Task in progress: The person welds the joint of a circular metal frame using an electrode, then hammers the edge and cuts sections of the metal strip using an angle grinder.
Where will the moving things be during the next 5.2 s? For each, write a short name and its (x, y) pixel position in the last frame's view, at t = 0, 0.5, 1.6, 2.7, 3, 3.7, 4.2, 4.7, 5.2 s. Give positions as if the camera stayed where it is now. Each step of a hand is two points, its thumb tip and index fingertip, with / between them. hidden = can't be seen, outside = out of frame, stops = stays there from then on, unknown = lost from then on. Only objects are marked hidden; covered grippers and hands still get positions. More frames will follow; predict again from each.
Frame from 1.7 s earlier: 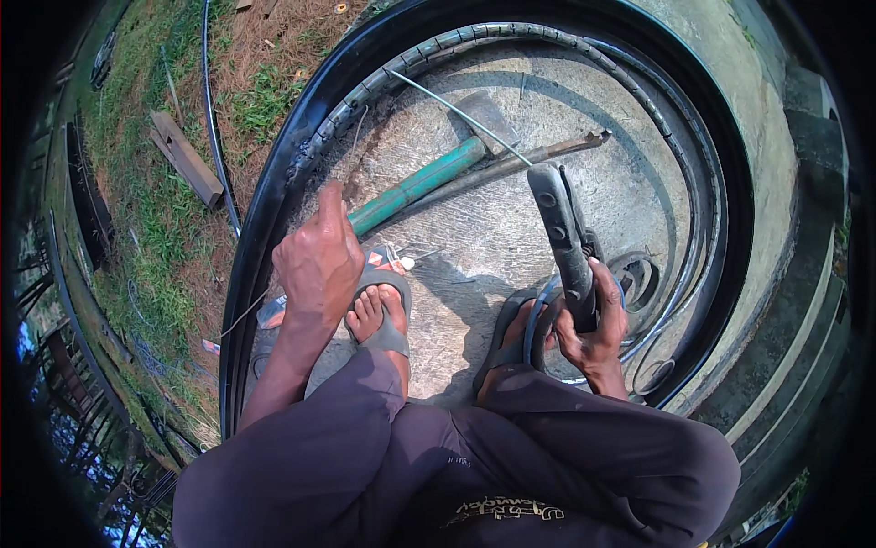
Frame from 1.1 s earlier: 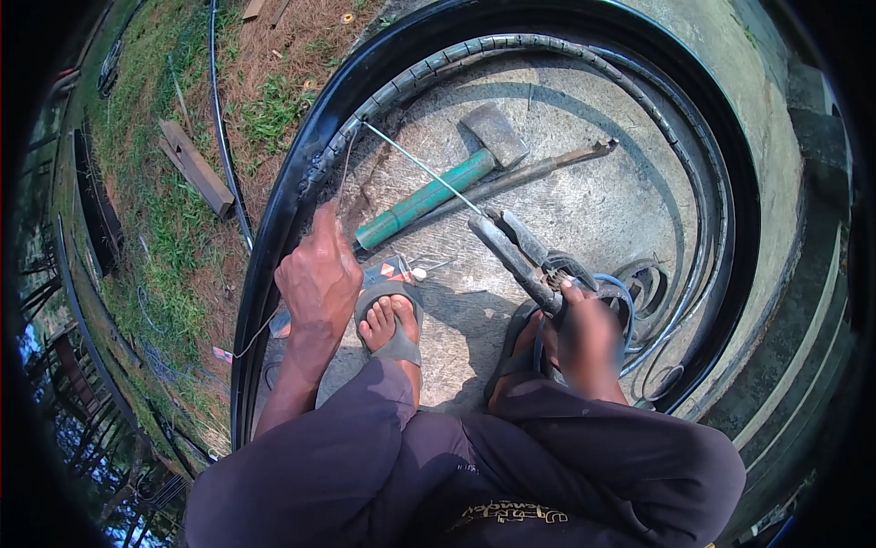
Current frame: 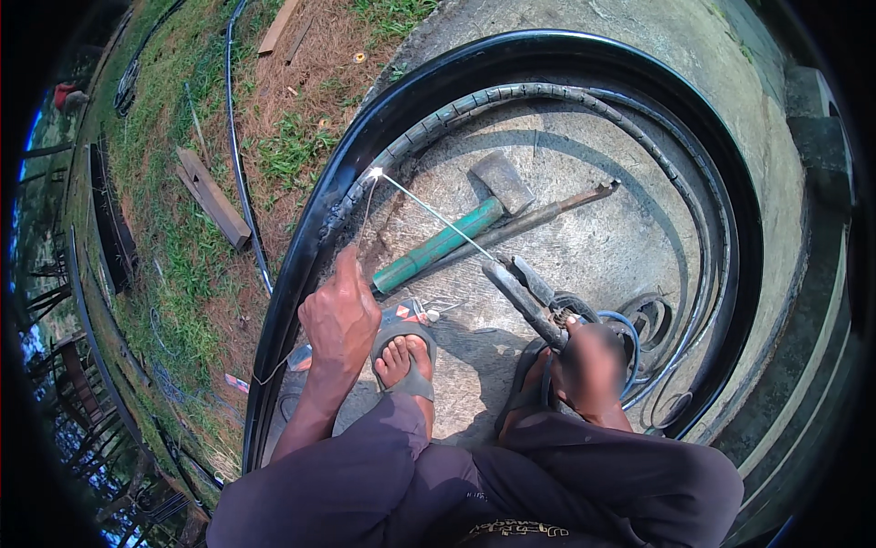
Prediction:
black electrode holder with welding rod: (532, 308) (541, 307) (530, 305) (540, 293) (543, 299) (556, 293) (552, 288) stops
thin bent filler wire: (346, 264) (350, 261) (350, 261) (363, 244) (364, 241) (351, 249) (362, 240) (366, 239) (368, 234)
left hand: (358, 273)/(350, 250) (367, 264)/(362, 248) (361, 269)/(356, 246) (375, 244)/(369, 224) (377, 247)/(372, 226) (368, 248)/(365, 227) (380, 226)/(379, 207) stops
right hand: (558, 361)/(572, 319) (562, 351)/(581, 317) (557, 355)/(574, 317) (564, 348)/(581, 312) (564, 350)/(583, 314) (570, 342)/(593, 311) (570, 342)/(592, 306) stops

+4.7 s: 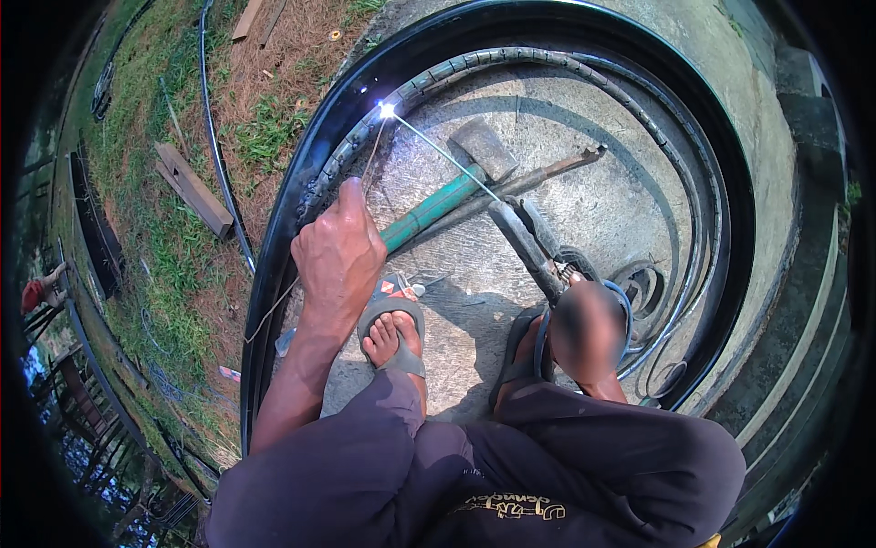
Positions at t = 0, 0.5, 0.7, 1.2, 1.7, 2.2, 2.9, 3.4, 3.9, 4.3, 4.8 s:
thin bent filler wire: (341, 218) (342, 210) (341, 218) (353, 208) (353, 206) (351, 205) (362, 202) (358, 203) (373, 189) stops
left hand: (362, 203)/(360, 182) (359, 205)/(356, 186) (358, 205)/(355, 184) (370, 181)/(369, 166) (370, 184)/(369, 166) (369, 187)/(369, 169) (374, 188)/(369, 174) (371, 198)/(364, 166) (385, 175)/(381, 166) (384, 170)/(383, 153) (384, 184)/(377, 160)
right hand: (554, 316)/(576, 275) (555, 316)/(575, 275) (560, 313)/(586, 275) (562, 308)/(588, 269) (560, 305)/(582, 265) (557, 310)/(579, 268) (560, 311)/(586, 268) stops

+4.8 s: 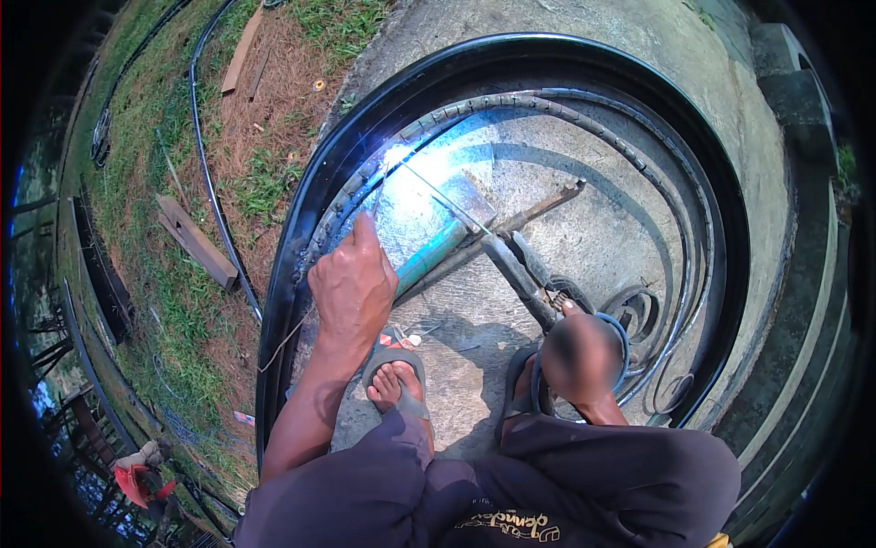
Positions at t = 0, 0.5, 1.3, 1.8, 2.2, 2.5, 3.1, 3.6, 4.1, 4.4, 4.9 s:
black electrode holder with welding rod: (527, 288) (537, 280) (538, 280) (536, 276) (606, 282) (730, 327) (722, 371) (808, 408) (713, 476) (691, 483) (656, 406)
thin bent filler wire: (350, 260) (358, 252) (366, 243) (363, 238) (342, 273) (354, 275) (314, 287) stops
left hand: (369, 246)/(360, 223) (375, 231)/(370, 221) (382, 218)/(380, 205) (382, 222)/(381, 205) (379, 256)/(375, 241) (389, 280)/(381, 247) (447, 356)/(454, 327) (619, 327)/(638, 269) (588, 404)/(595, 383) (602, 335)/(622, 295) (591, 204)/(614, 163)
right hand: (551, 343)/(570, 303) (559, 334)/(579, 298) (555, 339)/(576, 296) (552, 338)/(572, 294) (583, 326)/(614, 290) (711, 326)/(714, 316) (699, 366)/(701, 356) (800, 389)/(804, 377) (684, 501)/(708, 490) (675, 490)/(694, 489) (646, 411)/(649, 407)

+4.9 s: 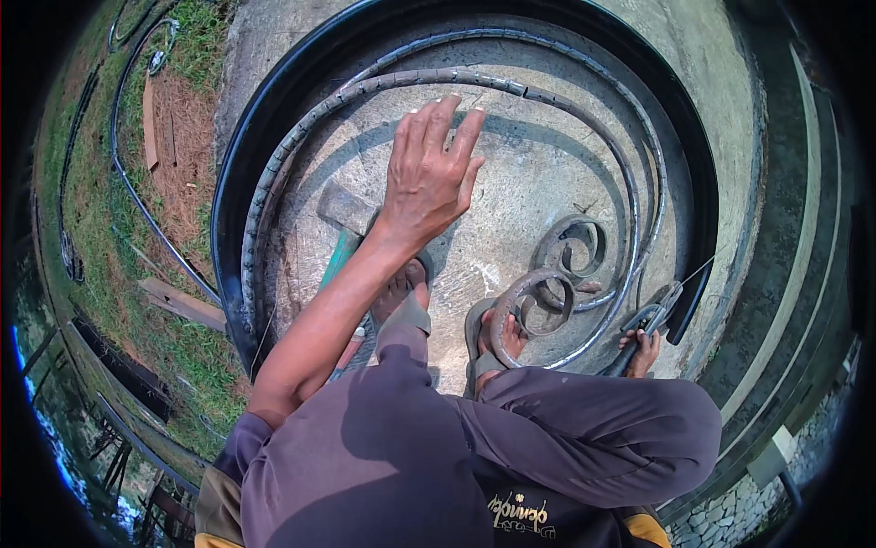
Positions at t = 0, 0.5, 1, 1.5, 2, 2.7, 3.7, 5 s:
left hand: (477, 159)/(481, 109) (415, 76)/(412, 52) (419, 69)/(407, 49) (414, 77)/(412, 49) (416, 75)/(415, 53) (461, 267)/(459, 235) (398, 302)/(398, 278) (393, 280)/(394, 264)
right hand: (640, 329)/(644, 323) (649, 294)/(653, 287) (633, 288)/(648, 277) (632, 283)/(647, 273) (638, 277)/(654, 268) (633, 184)/(640, 165) (503, 270)/(502, 251) (518, 273)/(514, 261)

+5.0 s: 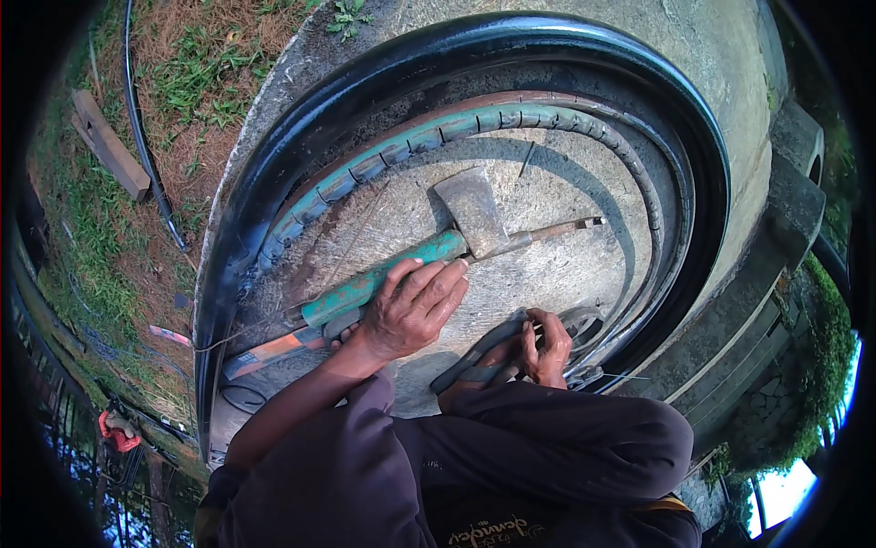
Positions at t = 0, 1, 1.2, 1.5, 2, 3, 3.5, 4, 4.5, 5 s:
notched metal pipe scroll: (582, 123) (582, 123) (582, 122) (582, 122) (586, 120) (581, 124) (587, 126) (579, 78) stops
left hand: (447, 296)/(459, 282) (441, 293)/(458, 281) (440, 295)/(459, 281) (440, 296)/(457, 282) (438, 297)/(454, 285) (434, 293)/(453, 282) (434, 294)/(448, 283) (426, 279)/(451, 270) (422, 228)/(446, 223) (350, 221)/(377, 202)
right hand: (529, 324)/(531, 312) (645, 254)/(668, 239) (653, 231)/(662, 217) (654, 228)/(662, 213) (656, 223)/(666, 208) (647, 221)/(666, 201) (638, 227)/(665, 208) (622, 353)/(647, 353) (449, 431)/(453, 442) (501, 427)/(495, 427)

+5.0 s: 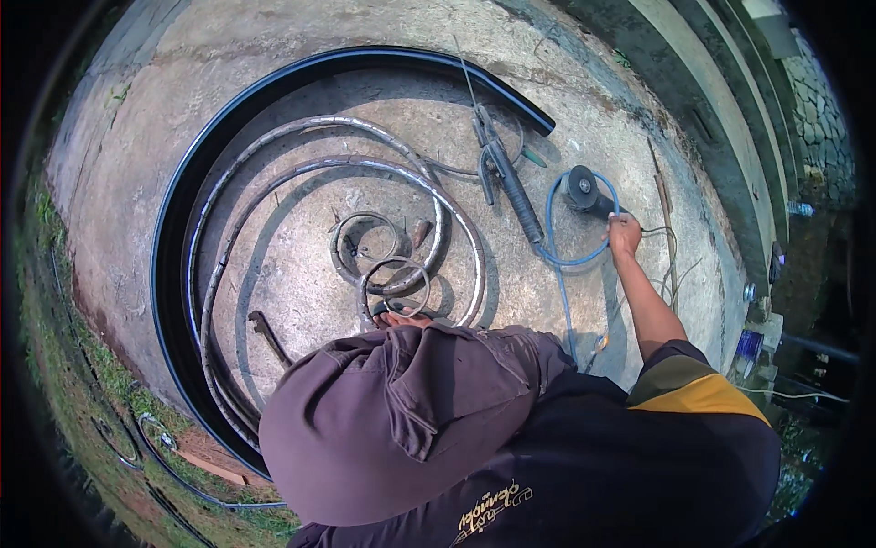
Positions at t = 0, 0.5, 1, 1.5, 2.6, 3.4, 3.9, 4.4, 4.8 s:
black electrode holder with welding rod: (508, 178) (457, 181) (507, 155) (629, 47) (591, 90) (591, 90) hidden hidden hidden
black curved metal frame: (208, 148) (208, 148) (208, 148) (208, 148) (161, 273) (171, 264) (174, 328) (181, 361) (182, 366)
left hand: (302, 450)/(295, 437) (322, 480)/(312, 469) (308, 474)/(299, 466) (232, 501)/(222, 493) (355, 507)/(349, 512) (408, 510)/(403, 518) (448, 494)/(445, 504) stops
right hand: (608, 214)/(610, 219) (513, 56)/(510, 71) (771, 36)/(770, 62) (764, 42)/(751, 26) (482, 100)/(479, 66) (495, 82)/(496, 61) (508, 72)/(507, 47) (504, 62)/(503, 38) (501, 60)/(501, 36)

